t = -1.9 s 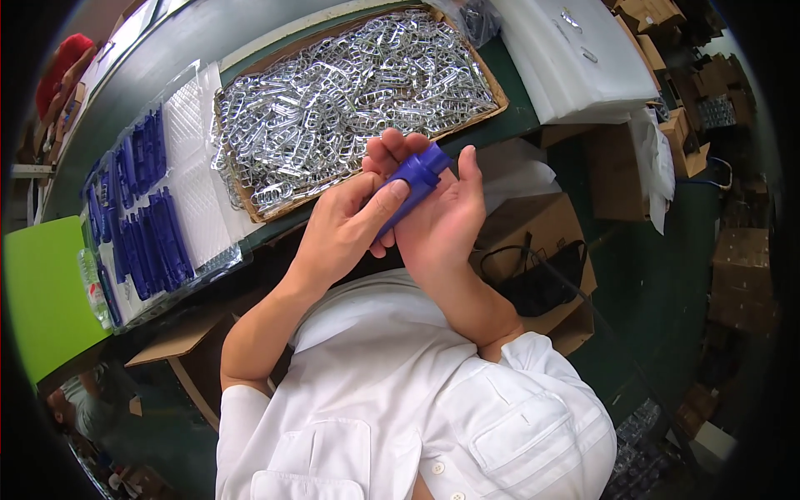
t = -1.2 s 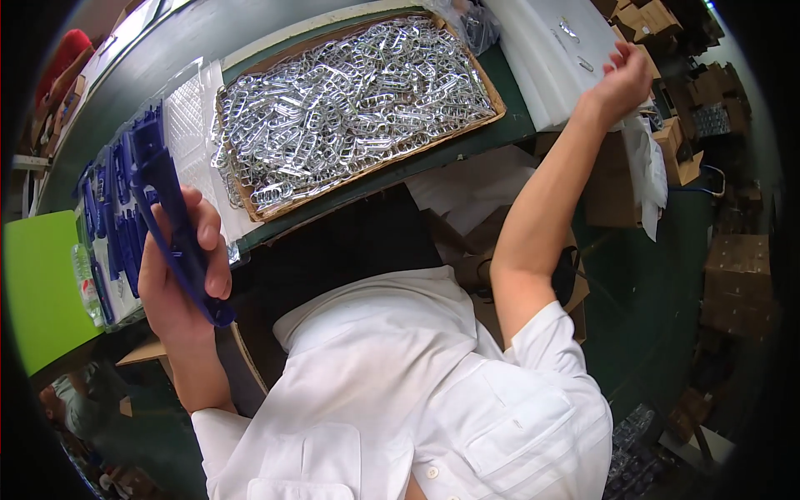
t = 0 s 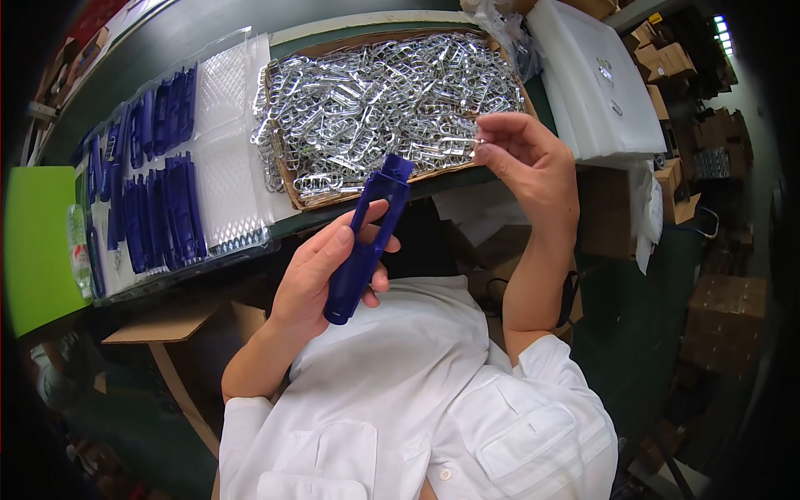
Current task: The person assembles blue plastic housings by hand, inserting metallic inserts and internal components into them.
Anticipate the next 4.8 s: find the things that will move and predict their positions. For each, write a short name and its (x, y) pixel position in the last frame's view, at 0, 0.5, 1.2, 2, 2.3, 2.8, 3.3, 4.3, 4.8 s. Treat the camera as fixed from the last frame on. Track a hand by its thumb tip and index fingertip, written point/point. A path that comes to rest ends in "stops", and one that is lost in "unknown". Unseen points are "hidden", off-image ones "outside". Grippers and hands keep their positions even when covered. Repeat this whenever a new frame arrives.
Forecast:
blue plastic housing: (369, 240) (384, 237) (392, 241) (395, 240) (395, 238) (384, 252) (386, 263) (367, 234) (280, 16)
chrome slotted insert: (460, 141) (406, 245) (386, 246) (389, 250) (390, 244) (390, 240) (385, 258) (378, 227) (291, 13)
left hand: (338, 222)/(376, 202) (367, 264)/(385, 219) (373, 269)/(395, 234) (381, 262)/(399, 249) (380, 248)/(391, 259) (381, 244)/(398, 260) (372, 300)/(354, 245) (334, 275)/(323, 228) (263, 1)/(263, 13)
right hand: (478, 147)/(476, 128) (432, 229)/(422, 210) (404, 229)/(405, 220) (404, 231)/(401, 205) (401, 230)/(403, 213) (415, 210)/(394, 207) (442, 251)/(406, 198) (435, 229)/(405, 179) (480, 203)/(466, 184)

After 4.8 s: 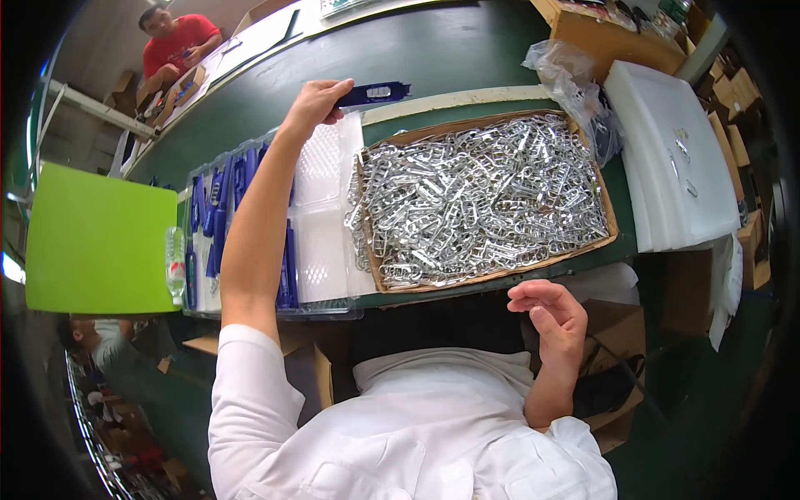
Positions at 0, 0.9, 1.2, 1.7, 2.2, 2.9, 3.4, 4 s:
blue plastic housing: (369, 94) (346, 98) stops
left hand: (350, 81)/(352, 90) (197, 332)/(204, 330) (266, 425)/(271, 419) (300, 428)/(290, 422) (296, 423)/(283, 419) (319, 389)/(317, 374) (318, 380)/(316, 370) (314, 374)/(308, 372)
right hand: (536, 307)/(527, 288) (431, 361)/(421, 362) (407, 344)/(405, 349) (467, 305)/(464, 302) (460, 306)/(460, 301) (449, 330)/(443, 317) (413, 238)/(415, 228) (431, 232)/(438, 220)

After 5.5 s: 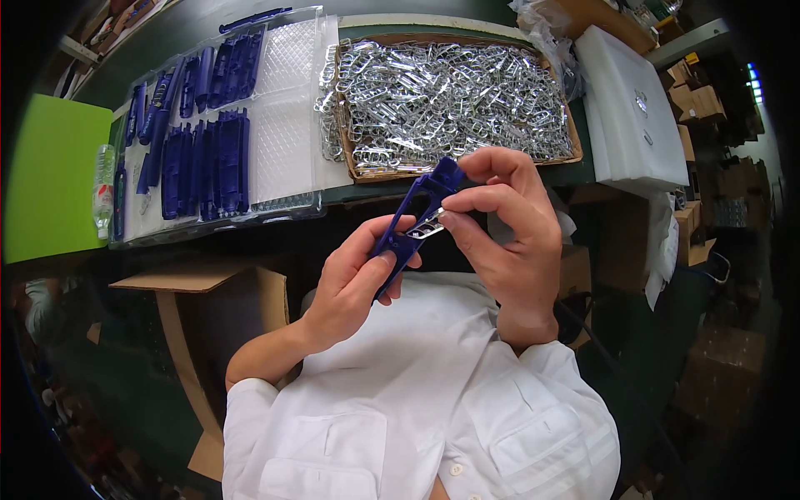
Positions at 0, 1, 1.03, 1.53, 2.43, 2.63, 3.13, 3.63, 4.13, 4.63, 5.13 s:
blue plastic housing: (411, 225) (418, 227) (418, 229) (422, 211) (420, 239) (421, 240) (413, 236) (373, 52) outside outside outside
chrome slotted insert: (426, 226) (415, 230) (415, 232) (419, 212) (424, 238) (424, 235) (418, 230) (399, 17) outside outside hidden
left hand: (386, 256)/(408, 220) (396, 251)/(413, 219) (400, 247)/(415, 225) (413, 220)/(423, 232) (402, 269)/(396, 220) (403, 270)/(395, 222) (399, 268)/(389, 219) (350, 75)/(351, 57) outside (237, 4)/outside (233, 355)/(230, 348)
right hand: (449, 214)/(455, 200) (434, 210)/(432, 170) (433, 211)/(432, 173) (431, 201)/(433, 182) (467, 250)/(446, 178) (466, 246)/(444, 178) (463, 240)/(440, 176) (486, 206)/(478, 167) (509, 223)/(506, 200) (484, 213)/(481, 192) (420, 131)/(422, 125)

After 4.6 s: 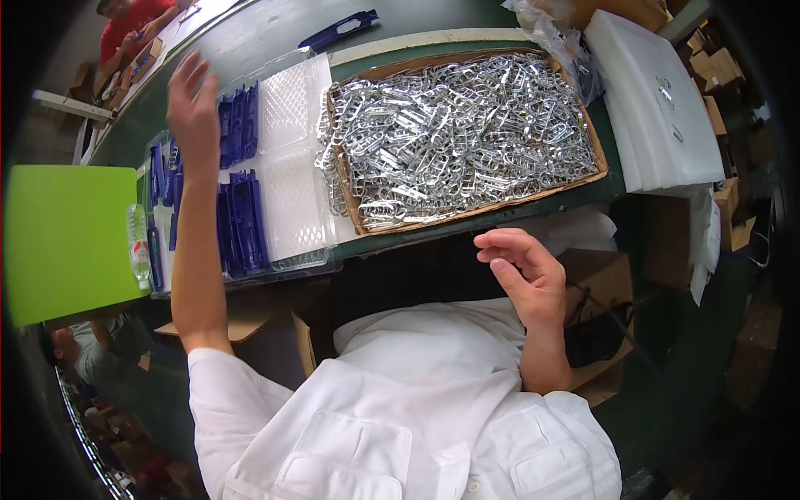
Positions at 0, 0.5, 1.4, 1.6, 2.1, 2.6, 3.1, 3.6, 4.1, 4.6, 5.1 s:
blue plastic housing: hidden hidden hidden hidden (286, 385) (300, 345) (289, 348) (307, 345) (363, 328) (397, 330) (405, 322)
chrome slotted insert: hidden hidden hidden hidden hidden hidden (443, 199) (458, 214) (456, 276) (404, 326) (401, 325)
left hand: (209, 78)/(197, 58) (278, 390)/(275, 383) (277, 401)/(271, 402) (279, 402)/(272, 402) (273, 390)/(271, 389) (304, 359)/(306, 358) (294, 360)/(280, 351) (318, 363)/(280, 338) (364, 351)/(344, 320) (376, 331)/(406, 314) (391, 342)/(413, 315)
right hand: (492, 257)/(487, 236) (419, 173)/(421, 166) (463, 128)/(465, 112) (466, 125)/(466, 105) (468, 141)/(460, 118) (486, 156)/(480, 138) (458, 195)/(454, 177) (468, 208)/(468, 191) (469, 271)/(472, 257) (423, 310)/(422, 304) (420, 306)/(422, 305)

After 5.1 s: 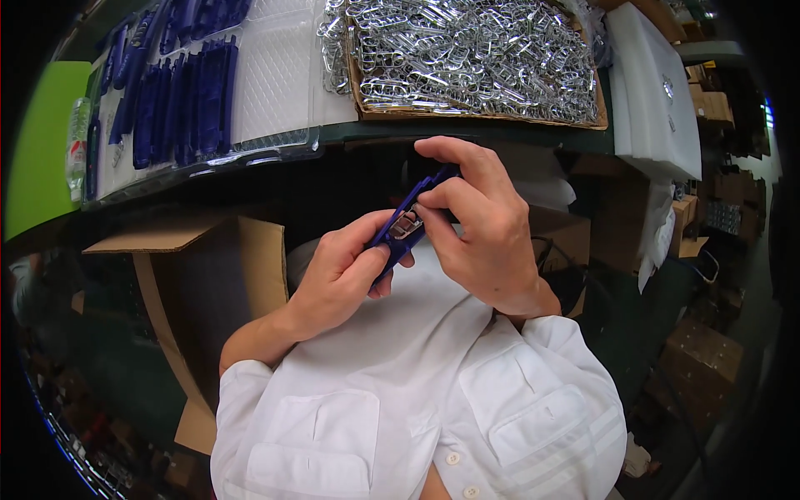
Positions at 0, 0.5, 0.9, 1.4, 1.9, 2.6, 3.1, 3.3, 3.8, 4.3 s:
blue plastic housing: (406, 222) (415, 223) (426, 206) (417, 221) (429, 238) (461, 260) (463, 260) (463, 244) (357, 148) outside
chrome slotted insert: (406, 224) (412, 229) (423, 216) (422, 213) (446, 234) (483, 269) (484, 270) (487, 249) (386, 121) outside
left hand: (381, 249)/(410, 218) (391, 243)/(413, 219) (406, 219)/(415, 223) (411, 217)/(424, 223) (405, 270)/(413, 216) (408, 285)/(425, 243) (400, 274)/(412, 230) (390, 261)/(398, 214) (248, 170)/(249, 126) outside
right hand: (431, 203)/(440, 199) (446, 193)/(459, 158) (435, 200)/(440, 179) (441, 187)/(441, 167) (515, 219)/(490, 177) (529, 285)/(542, 212) (526, 299)/(553, 230) (530, 277)/(552, 208) (504, 185)/(492, 126) (515, 135)/(506, 118)

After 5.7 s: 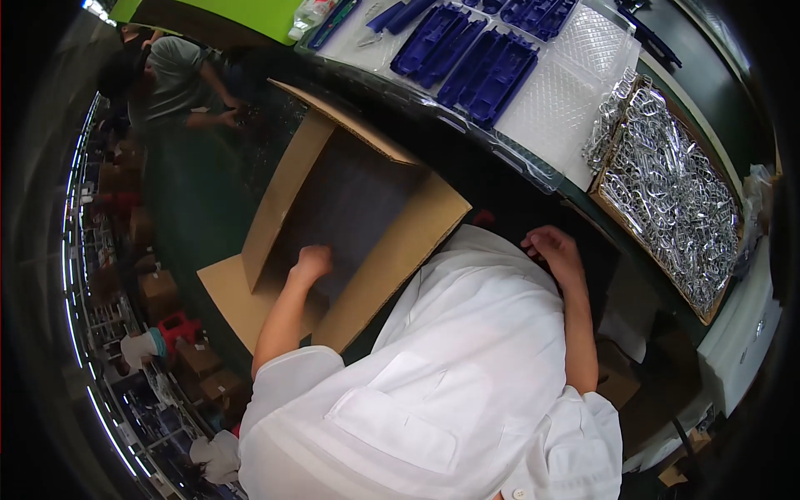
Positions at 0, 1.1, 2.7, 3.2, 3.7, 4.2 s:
white foam liner sheet: (344, 212) (322, 211) (616, 301) (629, 307) (614, 296) (653, 325)
left hand: (335, 256)/(327, 251) (286, 234)/(287, 231) (543, 310)/(581, 301) (319, 200)/(328, 182) (425, 279)/(454, 256) (432, 277)/(453, 250)
right hand: (530, 240)/(523, 241) (529, 243)/(524, 240) (633, 330)/(635, 324) (632, 322)/(626, 317) (594, 302)/(605, 309) (631, 324)/(640, 312)

